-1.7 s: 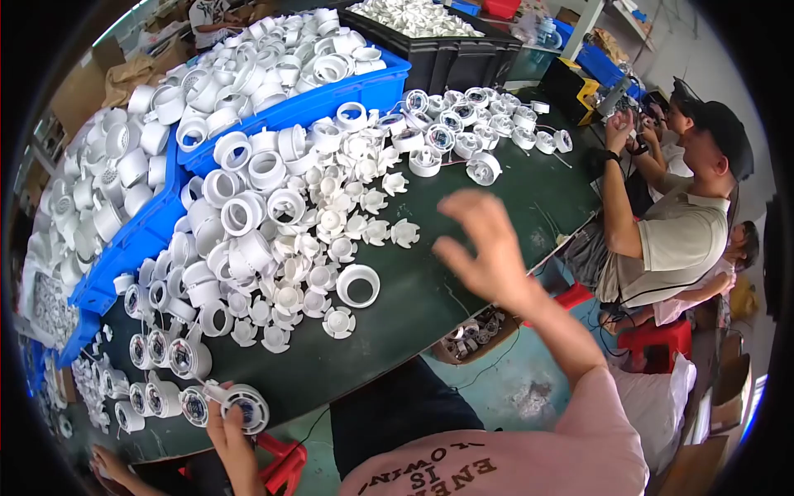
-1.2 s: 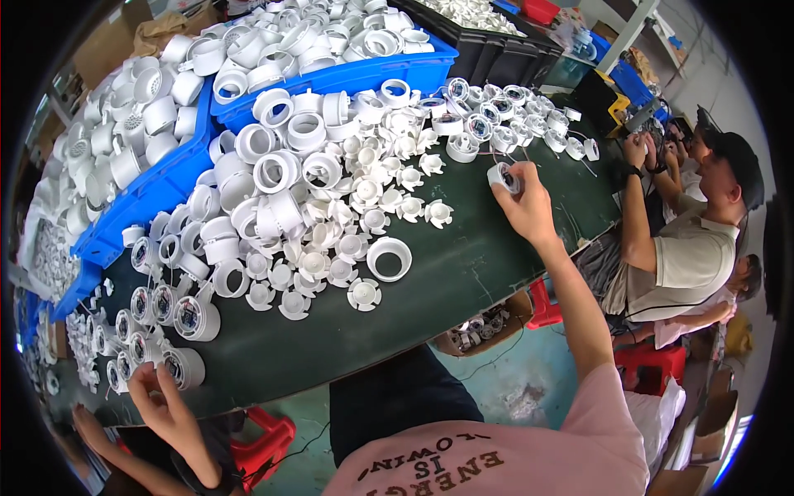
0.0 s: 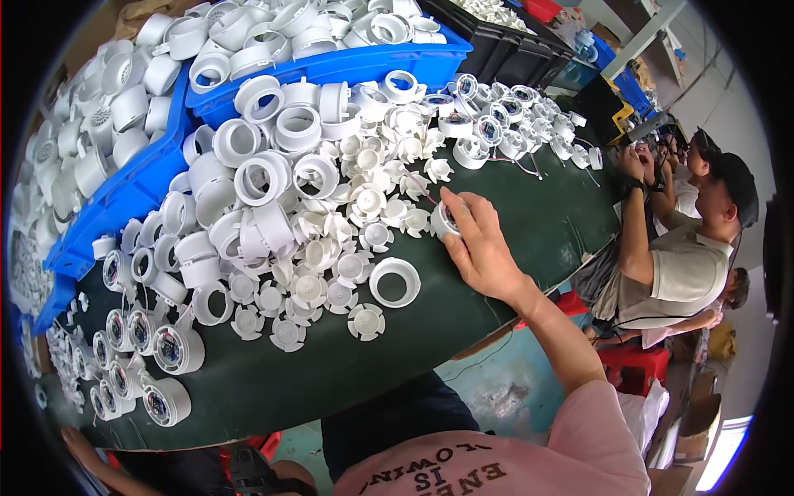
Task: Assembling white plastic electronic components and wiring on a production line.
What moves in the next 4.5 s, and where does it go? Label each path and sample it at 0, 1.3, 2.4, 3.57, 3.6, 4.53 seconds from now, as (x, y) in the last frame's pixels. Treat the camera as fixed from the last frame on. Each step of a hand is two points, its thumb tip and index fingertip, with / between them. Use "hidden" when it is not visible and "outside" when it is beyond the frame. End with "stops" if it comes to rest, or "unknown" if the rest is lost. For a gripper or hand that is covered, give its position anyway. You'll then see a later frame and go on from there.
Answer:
white wired motor module: (447, 219) (322, 381) (344, 399) (358, 416) (358, 417) (444, 320)
white plastic ring housing: hidden hidden (373, 381) (392, 412) (393, 413) (429, 298)
right hand: (450, 238)/(448, 193) (370, 258)/(341, 240) (382, 412)/(362, 354) (385, 445)/(369, 385) (384, 447)/(368, 387) (421, 338)/(446, 270)

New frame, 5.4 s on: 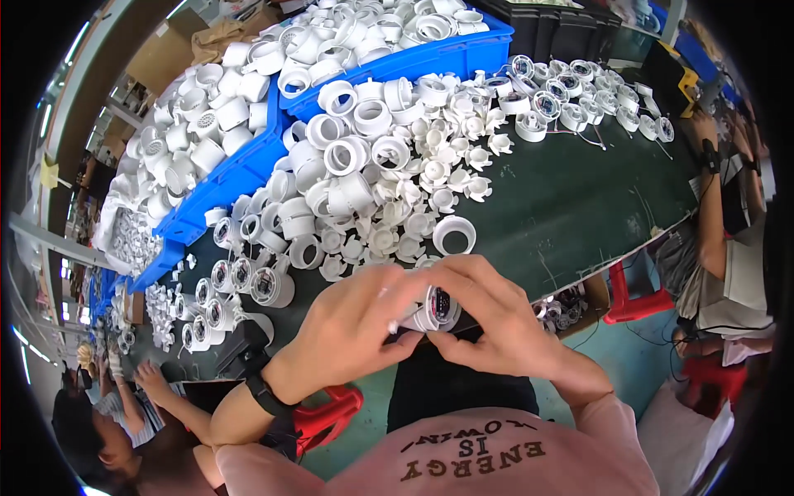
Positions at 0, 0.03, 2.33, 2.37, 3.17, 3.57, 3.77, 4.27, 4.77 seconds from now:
white wired motor module: (439, 308) (440, 306) (265, 330) stops
white outer shell with grille: (412, 310) (408, 304) (281, 331) stops
white wired motor module: (531, 126) (531, 126) (549, 165) (554, 166) (542, 172) (506, 186) (410, 294) (375, 331) (358, 292)
white fan impeller: hidden hidden (536, 182) (536, 182) (536, 184) (498, 215) (407, 322) (399, 341) (379, 285)
white plastic ring housing: hidden hidden hidden hidden hidden hidden hidden (418, 131) (419, 284)
left hand: (402, 333)/(415, 269) (404, 333)/(415, 269) (488, 211)/(489, 181) (490, 213)/(491, 182) (479, 192)/(486, 176) (458, 229)/(477, 240) (370, 267)/(430, 257) (353, 306)/(390, 297) (341, 266)/(365, 262)
right hand: (444, 336)/(435, 275) (443, 334)/(433, 274) (541, 180)/(544, 150) (545, 176)/(547, 147) (544, 183)/(542, 149) (522, 195)/(489, 173) (433, 204)/(416, 178) (419, 105)/(432, 142) (421, 307)/(407, 256)

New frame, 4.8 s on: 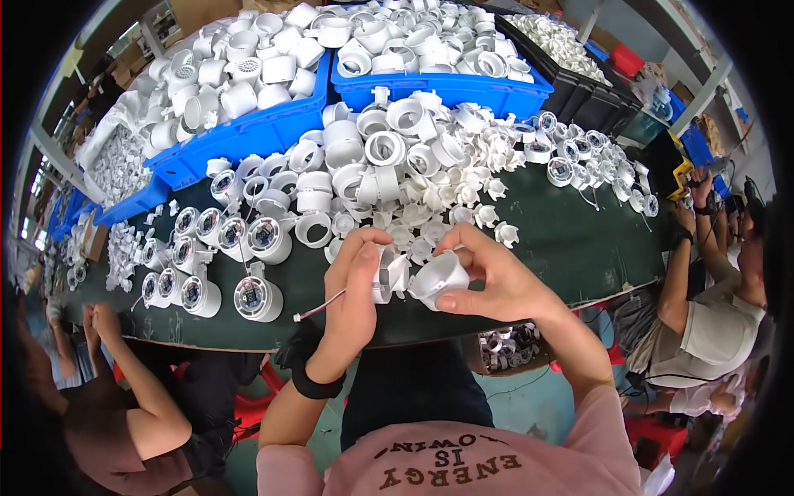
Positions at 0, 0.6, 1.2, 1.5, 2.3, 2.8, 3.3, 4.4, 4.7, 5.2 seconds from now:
white wired motor module: (380, 274) (403, 299) (406, 312) (405, 312) (409, 262) (497, 225) (488, 265) (432, 340) (420, 321) (267, 297)
white plastic ring housing: (439, 280) (437, 300) (439, 310) (436, 309) (413, 234) (475, 221) (467, 264) hidden hidden hidden
white outer shell with grille: hidden hidden hidden hidden hidden (232, 103) (233, 96) (406, 340) (392, 307) (283, 303)
left hand: (370, 245)/(386, 249) (406, 281)/(413, 266) (416, 297)/(419, 277) (419, 301)/(419, 268) (404, 220)/(440, 220) (250, 110)/(228, 102) (260, 105)/(219, 84) (427, 350)/(421, 300) (433, 329)/(394, 275) (257, 282)/(250, 306)
right hand: (440, 300)/(430, 253) (443, 271)/(432, 279) (446, 279)/(433, 279) (448, 278)/(428, 276) (430, 273)/(445, 221) (516, 216)/(485, 200) (505, 258)/(468, 244) (431, 373)/(440, 295) (430, 345)/(444, 285) (550, 180)/(558, 155)

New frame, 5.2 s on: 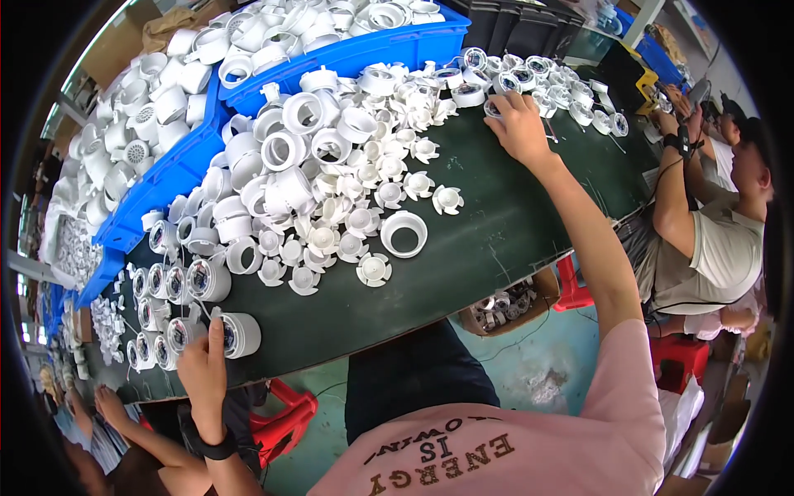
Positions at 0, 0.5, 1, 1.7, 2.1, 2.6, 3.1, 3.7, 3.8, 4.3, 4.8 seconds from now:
white wired motor module: (498, 108) (456, 170) (451, 184) (445, 192) (426, 207) (339, 321) (310, 320) (330, 333) (329, 338) (345, 355) (345, 363)
white fan impeller: (447, 200) (447, 200) (447, 200) (432, 222) (422, 239) (357, 342) (331, 320) hidden hidden hidden hidden
white plastic ring housing: hidden hidden hidden hidden hidden (359, 123) (362, 315) (366, 321) (365, 326) (377, 345) (378, 353)
left hand: (212, 326)/(217, 348) outside outside outside (343, 313)/(360, 294) (335, 315)/(343, 289) (315, 310)/(320, 285) (331, 318)/(342, 292) (327, 324)/(338, 295) (343, 351)/(346, 312) (338, 359)/(344, 318)
right hand: (491, 122)/(492, 93) (467, 176)/(454, 148) (462, 188)/(448, 160) (456, 206)/(432, 175) (444, 205)/(420, 190) (363, 132)/(376, 125) (355, 347)/(355, 294) (375, 326)/(363, 283) (376, 332)/(362, 290) (382, 362)/(369, 308) (387, 370)/(373, 316)

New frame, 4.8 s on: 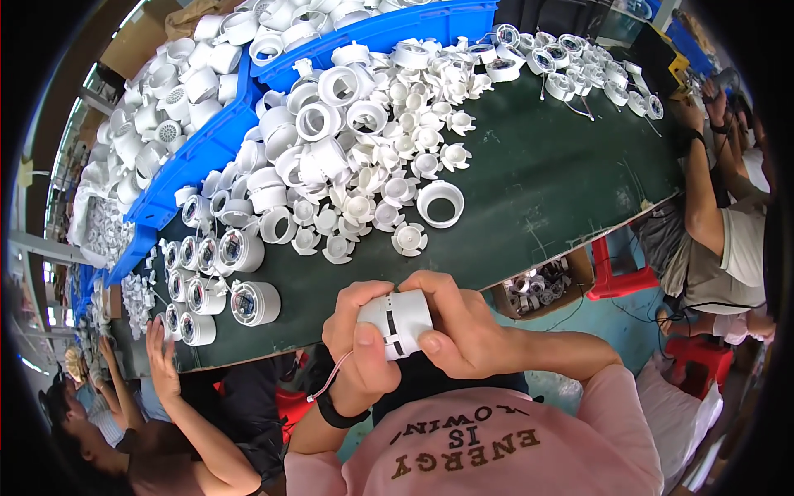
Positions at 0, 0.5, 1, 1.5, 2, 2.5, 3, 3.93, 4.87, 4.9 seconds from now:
white wired motor module: (376, 326) (367, 272) (464, 231) (469, 260) (407, 277) (408, 314) (415, 300) (223, 289) (216, 282) (216, 282)
white plastic ring housing: (411, 319) (389, 267) (444, 218) (440, 262) hidden hidden hidden hidden hidden hidden
white outer shell with grille: hidden hidden hidden (197, 110) (377, 278) (387, 314) (385, 298) (240, 289) (233, 284) (233, 284)
white wired motor module: (560, 86) (560, 86) (560, 86) (560, 86) (560, 86) (560, 86) (560, 86) (559, 111) (461, 111) (459, 111)
left hand: (369, 323)/(378, 282) (361, 253)/(366, 233) (230, 106)/(198, 115) (218, 119)/(182, 124) (390, 306)/(361, 238) (360, 312)/(380, 275) (410, 323)/(373, 264) (215, 282)/(216, 283) (332, 294)/(332, 285) (332, 295)/(332, 286)
right hand: (418, 338)/(408, 281) (398, 280)/(391, 234) (462, 251)/(452, 188) (465, 287)/(456, 220) (408, 314)/(402, 233) (410, 356)/(401, 274) (412, 339)/(406, 265) (566, 122)/(553, 91) (468, 110)/(462, 88) (467, 112)/(461, 89)

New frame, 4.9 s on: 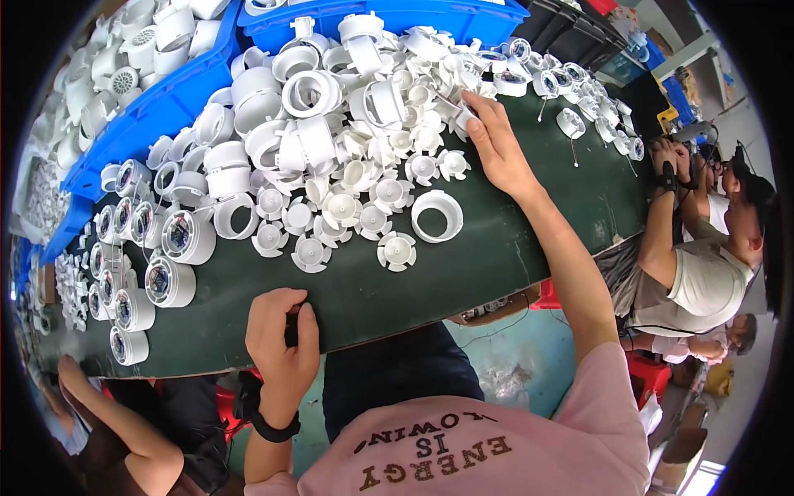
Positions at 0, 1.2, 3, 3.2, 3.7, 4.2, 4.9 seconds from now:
white wired motor module: (465, 118) (459, 125) (290, 341) (307, 363) (280, 335) (340, 348) (370, 347)
white fan impeller: (455, 129) hidden (348, 328) (369, 327) (353, 274) hidden hidden
white plastic ring housing: hidden hidden hidden (372, 51) (360, 290) (376, 316) (390, 325)
left hand: (298, 307)/(301, 297) (305, 317)/(303, 303) (288, 328)/(300, 262) (331, 350)/(316, 306) (257, 295)/(308, 267) (325, 309)/(343, 285) (358, 315)/(373, 280)
right hand: (471, 121)/(467, 95) (472, 139)/(466, 109) (353, 122)/(351, 99) (377, 42)/(399, 30) (366, 306)/(366, 223) (367, 343)/(369, 276) (381, 350)/(375, 260)

